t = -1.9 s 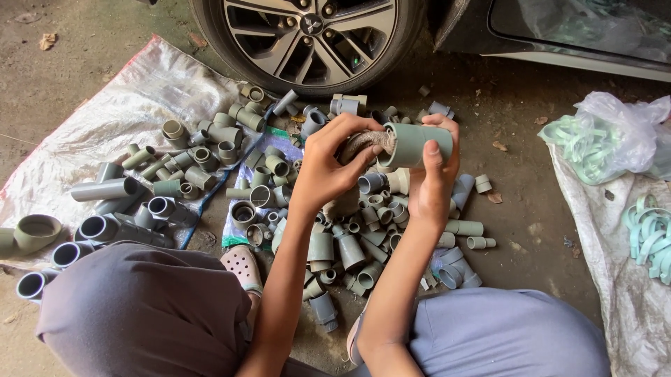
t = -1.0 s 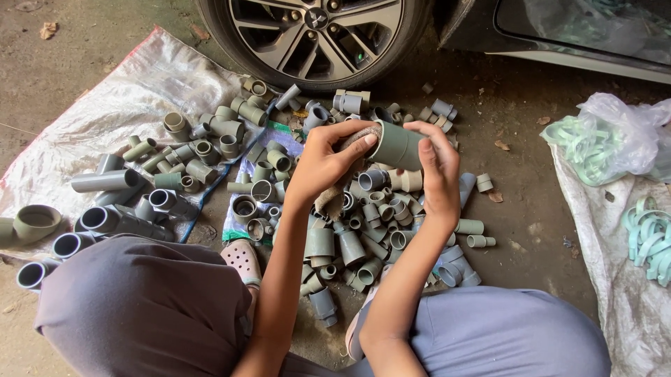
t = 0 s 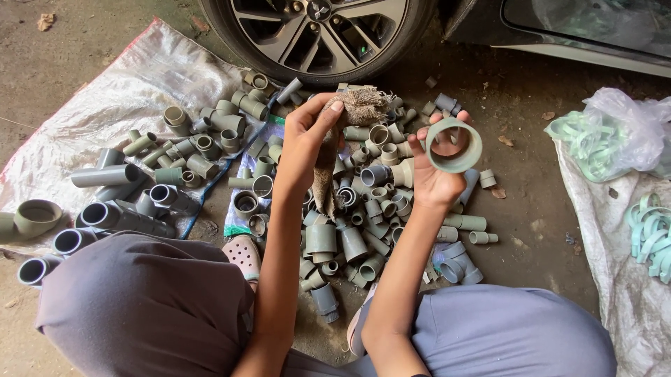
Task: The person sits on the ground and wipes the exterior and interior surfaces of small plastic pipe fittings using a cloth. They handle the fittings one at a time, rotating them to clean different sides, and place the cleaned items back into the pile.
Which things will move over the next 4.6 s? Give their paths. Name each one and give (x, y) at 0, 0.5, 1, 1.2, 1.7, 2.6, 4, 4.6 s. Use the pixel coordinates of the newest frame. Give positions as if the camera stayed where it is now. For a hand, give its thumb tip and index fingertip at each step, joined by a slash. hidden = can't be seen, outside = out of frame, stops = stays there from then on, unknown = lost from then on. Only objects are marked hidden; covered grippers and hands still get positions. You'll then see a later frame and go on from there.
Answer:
green pipe coupling: (453, 145) (423, 113) (468, 189) (460, 192) (420, 117) (410, 118) (382, 109) (394, 141)
brown cleaning cloth: (338, 131) (329, 119) (332, 119) (336, 119) (355, 124) (332, 186) (342, 170) (346, 181)
left hand: (341, 104)/(351, 95) (324, 93)/(335, 85) (325, 95)/(336, 87) (330, 95)/(342, 89) (359, 104)/(364, 90) (375, 125)/(388, 112) (358, 114)/(364, 91) (373, 155)/(376, 101)
right hand: (454, 155)/(464, 116) (449, 125)/(456, 102) (463, 173)/(467, 127) (466, 174)/(467, 130) (446, 136)/(459, 101) (434, 128)/(442, 100) (401, 121)/(399, 107) (415, 138)/(411, 137)

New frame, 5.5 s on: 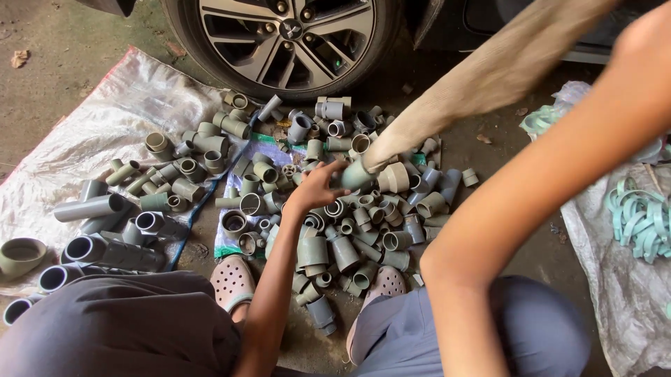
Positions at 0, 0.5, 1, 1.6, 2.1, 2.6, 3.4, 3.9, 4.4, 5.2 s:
green pipe coupling: (358, 175) (332, 85) (167, 124) (4, 163) outside (23, 239) hidden hidden hidden hidden
brown cleaning cloth: (367, 181) (391, 175) (260, 186) (227, 207) (222, 212) (229, 204) (304, 130) hidden hidden (573, 102)
left hand: (348, 193)/(349, 163) (297, 82)/(311, 59) unknown

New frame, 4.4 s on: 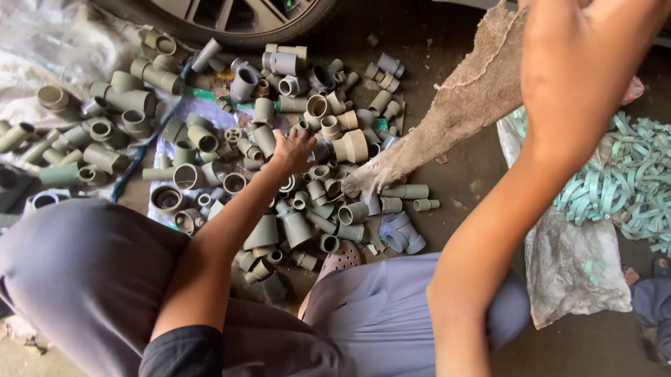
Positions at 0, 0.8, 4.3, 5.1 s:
brown cleaning cloth: hidden (561, 105) (520, 195) (455, 130)
beige pipe reducer fitting: (351, 147) (351, 147) (317, 141) (327, 78)
left hand: (317, 162)/(313, 139) (339, 165)/(333, 142) (319, 167)/(321, 108) (321, 142)/(314, 28)

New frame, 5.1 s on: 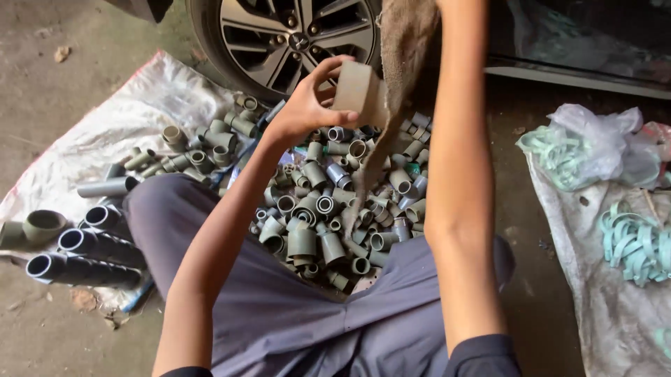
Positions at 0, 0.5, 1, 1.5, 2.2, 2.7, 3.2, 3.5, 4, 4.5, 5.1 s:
brown cleaning cloth: (416, 95) (353, 32) (329, 91) (318, 131) (344, 143) (357, 167) (358, 131) (362, 141) (359, 142) (358, 139) (350, 164)
beige pipe reducer fitting: (360, 95) (304, 100) (305, 112) (296, 122) (327, 139) (339, 155) (337, 131) (341, 135) (339, 132) (335, 138) (332, 143)
left hand: (352, 117)/(353, 64) (301, 118)/(285, 82) (309, 135)/(306, 91) (296, 142)/(298, 98) (329, 163)/(331, 119) (333, 182)/(344, 125) (335, 151)/(334, 116) (344, 161)/(337, 117) (344, 161)/(335, 107) (336, 144)/(335, 125) (337, 170)/(335, 113)

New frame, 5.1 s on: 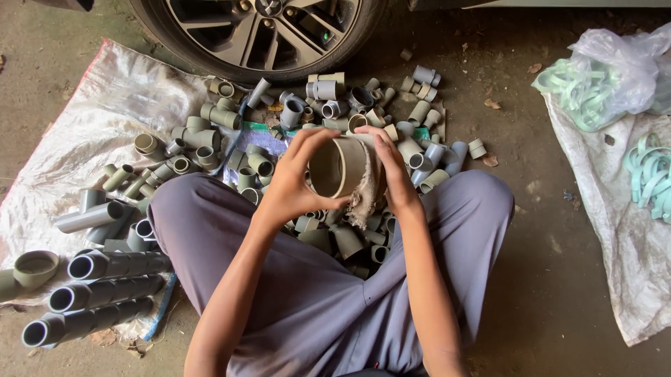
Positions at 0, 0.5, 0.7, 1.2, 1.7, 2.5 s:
brown cleaning cloth: (366, 188) (366, 165) (368, 170) (381, 151) (380, 159) (375, 160)
beige pipe reducer fitting: (340, 168) (333, 158) (337, 163) (351, 184) (333, 160) (331, 157)
left hand: (351, 202)/(337, 131) (337, 177)/(328, 126) (350, 195)/(333, 127) (358, 209)/(358, 154) (350, 194)/(317, 130) (339, 199)/(306, 126)
right hand: (375, 135)/(356, 126) (356, 183)/(379, 133) (372, 176)/(379, 136) (378, 133)/(370, 132) (403, 190)/(393, 187) (381, 164)/(375, 121)

